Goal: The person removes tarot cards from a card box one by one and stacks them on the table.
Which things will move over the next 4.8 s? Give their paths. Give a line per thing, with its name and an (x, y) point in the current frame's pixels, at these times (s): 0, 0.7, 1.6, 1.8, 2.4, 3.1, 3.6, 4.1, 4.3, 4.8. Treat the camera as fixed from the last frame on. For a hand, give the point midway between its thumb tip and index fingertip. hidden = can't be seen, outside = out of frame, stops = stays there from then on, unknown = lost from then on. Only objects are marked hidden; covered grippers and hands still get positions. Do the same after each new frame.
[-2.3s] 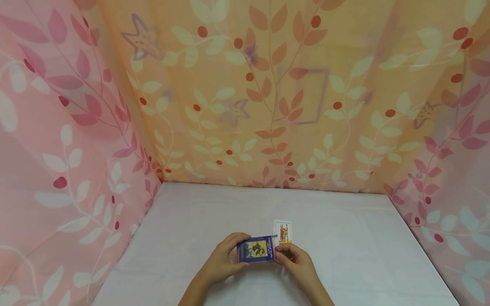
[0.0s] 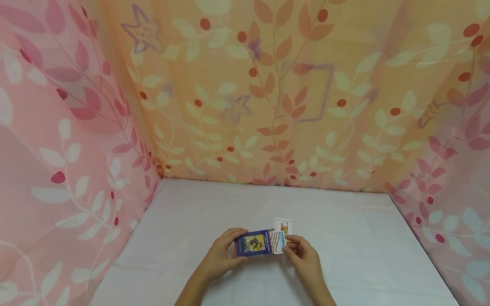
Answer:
card with printed text: (278, 242) (280, 240) (285, 234) (287, 231) (291, 225) (291, 227) (287, 232) stops
right hand: (283, 245) (291, 241) (301, 228) (302, 224) (304, 214) (299, 213) (290, 217) stops

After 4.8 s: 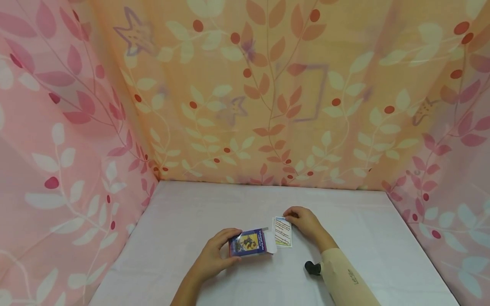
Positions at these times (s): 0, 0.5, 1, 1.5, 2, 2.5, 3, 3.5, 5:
right hand: (285, 218) (284, 218) (286, 217) (286, 223) (281, 239) (276, 246) (275, 250) stops

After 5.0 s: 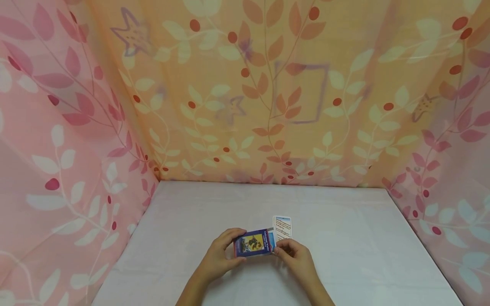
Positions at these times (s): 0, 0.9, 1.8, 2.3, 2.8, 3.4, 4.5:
tarot card with robed figure: (272, 240) (275, 237) (278, 236) (281, 233) (288, 229) (291, 222) (286, 223)
right hand: (274, 250) (283, 241) (292, 238) (297, 234) (306, 227) (308, 216) (295, 211)

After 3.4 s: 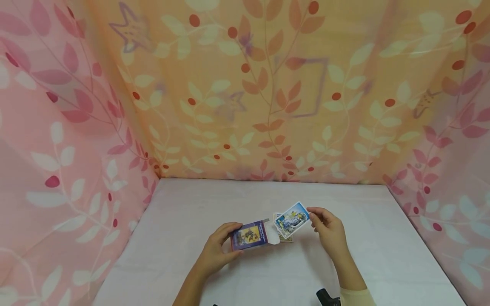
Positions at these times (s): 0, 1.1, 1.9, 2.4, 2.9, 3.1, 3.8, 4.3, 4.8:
tarot card with robed figure: (292, 219) (286, 220) (285, 226) stops
right hand: (309, 213) (295, 208) (288, 211) (288, 212) (288, 212) (287, 212) (292, 213) (290, 225) (285, 236)

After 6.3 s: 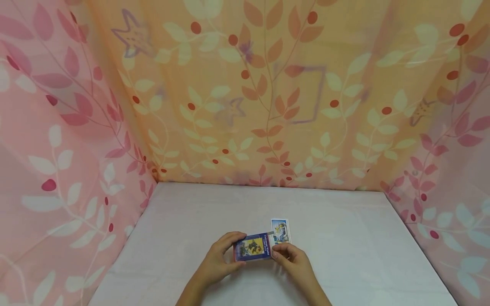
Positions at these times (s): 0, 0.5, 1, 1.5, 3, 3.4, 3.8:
tarot card with yellow sun: hidden hidden (275, 246) (273, 246) (276, 239) (279, 236) (284, 230)
right hand: (272, 254) (272, 255) (272, 256) (275, 255) (288, 243) (296, 239) (303, 233)

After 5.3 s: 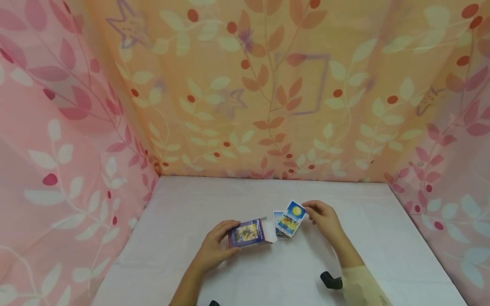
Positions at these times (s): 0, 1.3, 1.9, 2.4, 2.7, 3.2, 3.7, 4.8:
tarot card with yellow sun: (291, 218) (284, 222) stops
right hand: (304, 207) (290, 209) (288, 209) (287, 210) (287, 211) (287, 210) (290, 210) (282, 230)

